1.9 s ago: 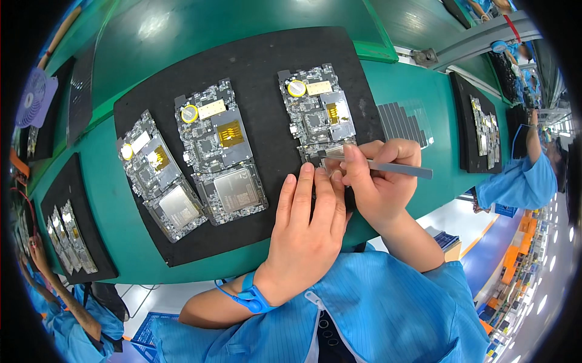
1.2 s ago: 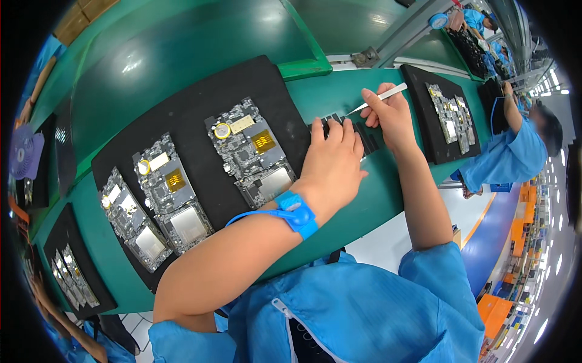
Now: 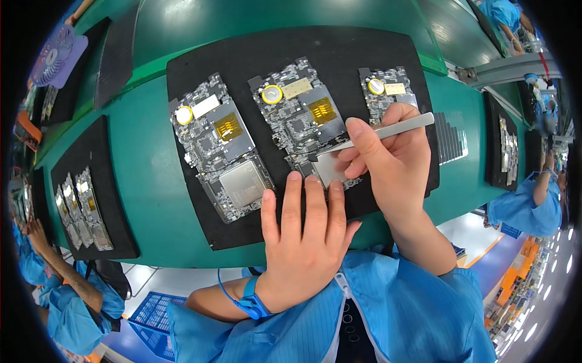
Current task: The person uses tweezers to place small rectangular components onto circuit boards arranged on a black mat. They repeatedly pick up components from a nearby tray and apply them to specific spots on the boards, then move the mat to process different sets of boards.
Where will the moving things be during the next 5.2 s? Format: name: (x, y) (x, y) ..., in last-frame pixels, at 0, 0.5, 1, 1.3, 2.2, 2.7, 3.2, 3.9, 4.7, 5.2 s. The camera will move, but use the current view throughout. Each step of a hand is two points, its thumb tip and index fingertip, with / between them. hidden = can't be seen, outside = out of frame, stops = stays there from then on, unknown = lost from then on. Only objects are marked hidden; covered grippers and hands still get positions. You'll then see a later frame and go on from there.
metal tweezers: (377, 135) (374, 132) (377, 134) (387, 170) (478, 134) (463, 111) (484, 123) (285, 145) (288, 152) (286, 169)
small dark rectangular pad: hidden hidden hidden hidden hidden (434, 114) (456, 113) (225, 177) stops
left hand: (351, 225)/(334, 189) (350, 222)/(337, 190) (352, 218)/(338, 190) (353, 221)/(336, 190) (382, 219)/(377, 179) (443, 169)/(441, 134) (445, 209)/(446, 163) (295, 223)/(261, 194) (292, 220)/(260, 193) (280, 230)/(247, 201)
right hand: (356, 124)/(380, 120) (354, 118)/(379, 117) (354, 126)/(382, 122) (353, 160)/(388, 160) (477, 120)/(477, 128) (460, 101)/(463, 104) (485, 110)/(485, 122) (261, 137)/(294, 134) (261, 146)/(292, 139) (251, 169)/(279, 161)

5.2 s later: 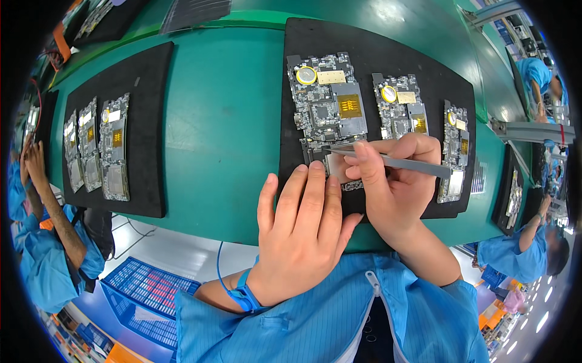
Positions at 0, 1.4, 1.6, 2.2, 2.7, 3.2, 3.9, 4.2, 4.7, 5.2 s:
metal tweezers: (389, 161) (361, 79) (140, 103) (497, 167) (490, 158) (474, 178) (462, 187) (462, 186) (465, 195) (458, 207)
black foam mat with three circuit boards: (391, 123) (146, 124) (95, 127) (110, 125) stops
small dark rectangular pad: hidden hidden hidden hidden hidden (446, 173) (427, 181) (428, 180) hidden hidden
left hand: (347, 218)/(332, 182) (58, 203)/(53, 186) (54, 187)/(50, 180) (411, 201)/(444, 175) (458, 201)/(469, 178) (420, 234)/(435, 194) (419, 235)/(425, 205) stops
right hand: (354, 152)/(383, 152) (308, 123)/(329, 76) (135, 140)/(157, 100) (501, 153)/(492, 159) (488, 150)/(486, 153) (481, 168)/(476, 169) (460, 175)/(465, 182) (460, 175)/(465, 181) (461, 186)/(470, 190) (450, 192)/(464, 199)

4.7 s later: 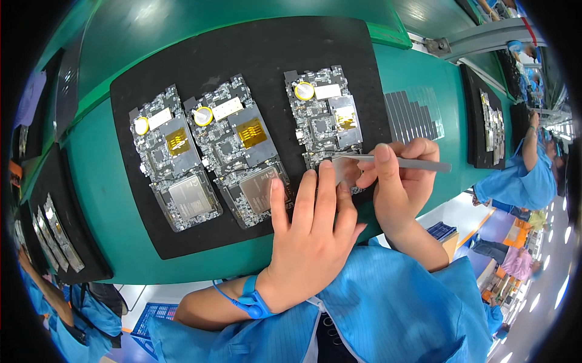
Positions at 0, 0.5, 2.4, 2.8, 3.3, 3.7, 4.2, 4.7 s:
metal tweezers: (393, 162) (384, 184) (314, 161) (313, 160) (310, 159) (310, 158) (310, 159) (316, 173)
left hand: (353, 229)/(343, 192) (349, 227)/(337, 192) (293, 237)/(274, 213) (291, 236)/(274, 212) unknown
right hand: (378, 153)/(401, 151) (363, 167)/(390, 168) (291, 149)/(320, 151) (291, 148)/(319, 149) (288, 151)/(316, 149) (286, 150)/(313, 148) (285, 154)/(314, 149) (286, 166)/(316, 164)

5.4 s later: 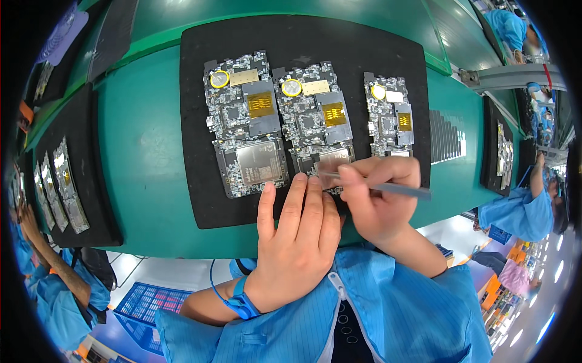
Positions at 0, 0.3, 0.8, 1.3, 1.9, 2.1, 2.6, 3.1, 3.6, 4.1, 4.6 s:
metal tweezers: (376, 184) (475, 130) (461, 109) (454, 134) (314, 139) (311, 140) (316, 140) (313, 144) (304, 158) (453, 149) (456, 106)
black foam mat with three circuit boards: (306, 119) (306, 119) (306, 119) (306, 119) (306, 119) (306, 119) (306, 119) (306, 119) (306, 119) (306, 119) (314, 106)
small dark rectangular pad: hidden hidden (432, 112) (420, 130) (244, 151) (242, 151) (245, 149) (241, 153) (238, 156) hidden hidden
left hand: (332, 220)/(323, 197) (379, 212)/(379, 177) (435, 173)/(437, 134) (396, 224)/(403, 181) (291, 217)/(273, 183) (291, 217)/(273, 184) (288, 217)/(274, 185) (288, 208)/(268, 177) (277, 210)/(266, 192) (235, 216)/(213, 196) (224, 204)/(195, 185)
right hand: (347, 171)/(373, 173) (475, 119)/(474, 127) (457, 99)/(460, 105) (459, 119)/(459, 132) (288, 128)/(316, 130) (286, 129)/(312, 132) (291, 127)/(315, 133) (283, 135)/(310, 135) (269, 152)/(299, 148) (453, 123)/(449, 116) (440, 109)/(437, 103)

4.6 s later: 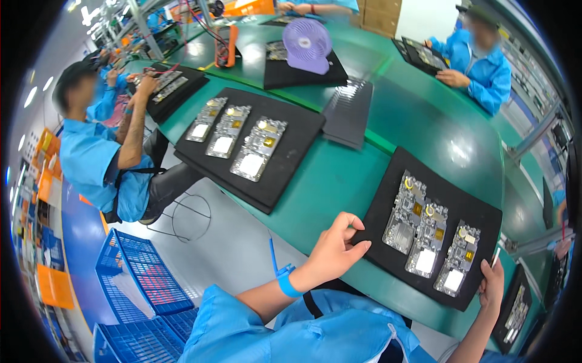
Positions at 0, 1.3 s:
metal tweezers: (495, 259) (493, 224)
black foam mat with three circuit boards: (429, 227) (265, 128)
left hand: (363, 245)/(357, 225) (250, 102)/(252, 85)
right hand: (485, 258)/(484, 256) (482, 224)/(481, 221)

